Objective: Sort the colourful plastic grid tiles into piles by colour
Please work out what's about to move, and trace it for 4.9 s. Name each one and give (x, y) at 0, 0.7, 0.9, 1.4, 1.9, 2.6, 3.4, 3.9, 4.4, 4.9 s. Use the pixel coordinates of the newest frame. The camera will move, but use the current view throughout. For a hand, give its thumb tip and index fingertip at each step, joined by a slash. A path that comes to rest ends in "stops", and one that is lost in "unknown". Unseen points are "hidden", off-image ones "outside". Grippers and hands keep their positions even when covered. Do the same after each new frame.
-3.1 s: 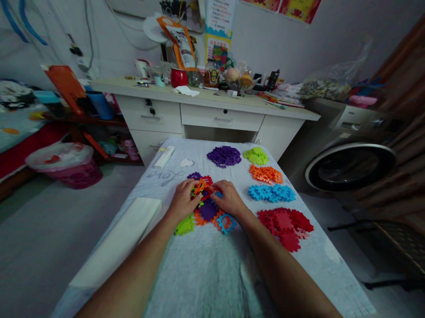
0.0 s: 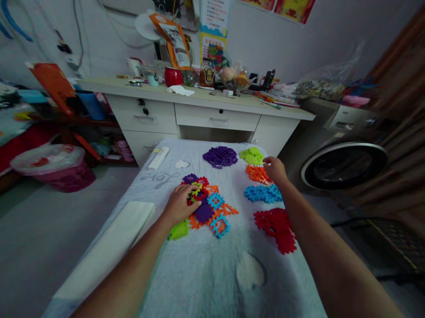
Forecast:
blue square grid tile: (215, 201) (214, 201) (215, 201) (218, 203) (219, 198) (217, 205) (219, 202) (218, 203) (219, 203) (248, 192)
right hand: (266, 165)/(262, 162) (215, 205)/(212, 193) (214, 206)/(212, 192) (218, 202)/(214, 193) (223, 194)/(220, 189) (222, 201)/(213, 196) (227, 200)/(219, 201) (224, 209)/(217, 201) (220, 211)/(217, 195) (248, 199)/(244, 185)

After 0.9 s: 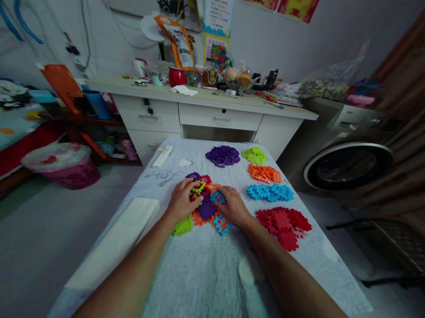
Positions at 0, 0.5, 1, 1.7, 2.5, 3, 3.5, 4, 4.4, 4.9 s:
blue square grid tile: (218, 199) (220, 200) (222, 195) (220, 203) (222, 200) (221, 200) (221, 200) (251, 190) (274, 190) hidden
right hand: (216, 204)/(215, 190) (221, 200)/(216, 191) (225, 192)/(223, 187) (224, 198)/(215, 193) (230, 197)/(222, 199) (227, 206)/(220, 198) (223, 209)/(219, 192) (250, 197)/(246, 183) (273, 194)/(269, 183) (242, 199)/(238, 189)

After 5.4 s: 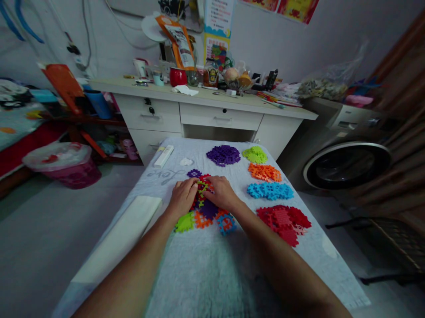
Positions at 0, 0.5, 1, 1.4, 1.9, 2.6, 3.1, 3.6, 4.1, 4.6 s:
lime green open grid tile: (202, 188) (205, 182) (252, 153) (258, 151) (257, 151) hidden hidden hidden hidden hidden
purple square grid tile: (194, 174) (194, 174) (194, 174) (194, 174) (194, 174) (194, 174) (193, 173) (203, 167) (220, 160) (219, 158)
left hand: (196, 185)/(200, 182) (195, 185)/(198, 182) (198, 187)/(199, 183) (197, 187)/(199, 184) (198, 187)/(199, 184) (196, 187)/(196, 180) (191, 189)/(188, 173) (191, 190)/(188, 174) (191, 190)/(190, 175) (191, 190)/(192, 177)
right hand: (203, 192)/(204, 181) (208, 187)/(207, 178) (252, 157)/(254, 154) (261, 153)/(262, 151) (260, 150)/(261, 147) (206, 176)/(204, 171) (194, 178)/(194, 170) (207, 167)/(207, 164) (224, 159)/(228, 157) (221, 162)/(218, 159)

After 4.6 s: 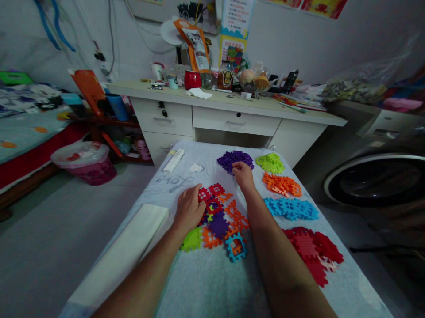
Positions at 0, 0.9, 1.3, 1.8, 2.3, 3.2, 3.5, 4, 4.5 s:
red square grid tile: (216, 190) (227, 189) (287, 215) (323, 242) hidden hidden hidden hidden hidden
red square frame tile: (204, 194) (204, 196) (206, 199) (202, 197) (203, 197) (219, 206) stops
orange triangular tile: (231, 208) (231, 208) (231, 208) (231, 208) (231, 208) (232, 210) (238, 203) (286, 180) (282, 182)
left hand: (201, 201)/(202, 186) (202, 201)/(206, 191) (204, 201)/(208, 192) (204, 198)/(205, 190) (205, 200)/(204, 186) (214, 208)/(215, 201) stops
right hand: (233, 171)/(230, 167) (235, 186)/(234, 186) (290, 211)/(289, 210) (325, 238)/(321, 237) (272, 223)/(267, 216) (240, 218)/(234, 211) (248, 214)/(241, 208) (293, 179)/(296, 180) (286, 182)/(290, 179)

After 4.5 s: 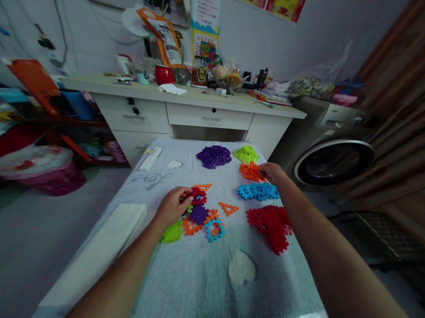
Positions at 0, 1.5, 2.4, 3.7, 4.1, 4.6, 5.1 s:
red square frame tile: (198, 196) (200, 198) (222, 204) (220, 204) (242, 198) (285, 210) (282, 212)
orange triangular tile: (204, 187) (205, 188) (259, 165) hidden hidden hidden hidden
right hand: (257, 169)/(260, 167) (214, 193)/(209, 187) (265, 165)/(262, 165) (223, 209)/(221, 208) (248, 198)/(245, 191) (285, 211)/(280, 209) (280, 208)/(274, 202)

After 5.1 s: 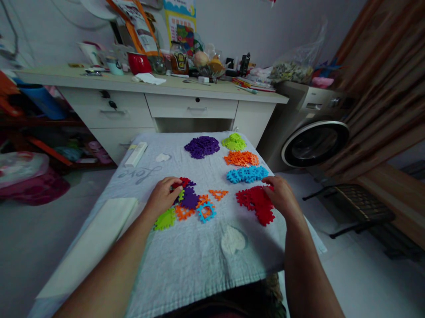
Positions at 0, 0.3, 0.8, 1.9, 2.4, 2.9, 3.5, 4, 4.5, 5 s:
orange triangular tile: (218, 194) (218, 194) (217, 195) (244, 153) hidden hidden hidden hidden hidden hidden
blue square frame tile: (206, 212) (206, 212) (206, 212) (206, 212) (206, 212) (207, 206) (209, 193) (210, 191) (247, 169) (260, 170)
orange square frame tile: (203, 202) (203, 202) (203, 202) (203, 202) (203, 202) (203, 198) (202, 194) (208, 191) stops
lime green solid square tile: (165, 218) (165, 218) (165, 218) (165, 218) (165, 218) (165, 218) (165, 218) (167, 217) (172, 211) (181, 201)
dark red tile: hidden hidden hidden hidden hidden hidden (171, 196) (172, 199) (174, 192) (178, 185)
left hand: (182, 187)/(183, 184) (182, 186)/(183, 184) (181, 187)/(183, 184) (181, 186)/(183, 183) (181, 186)/(183, 183) (180, 182)/(183, 182) (180, 205)/(178, 180) (173, 221)/(179, 189) (181, 211)/(182, 185) (186, 192)/(183, 179)
right hand: (265, 186)/(260, 182) (227, 192)/(223, 187) (228, 195)/(220, 195) (250, 153)/(246, 153) (220, 172)/(218, 169) (203, 215)/(199, 194) (207, 189)/(205, 182) (208, 199)/(206, 183) (245, 172)/(245, 162) (262, 173)/(259, 163)

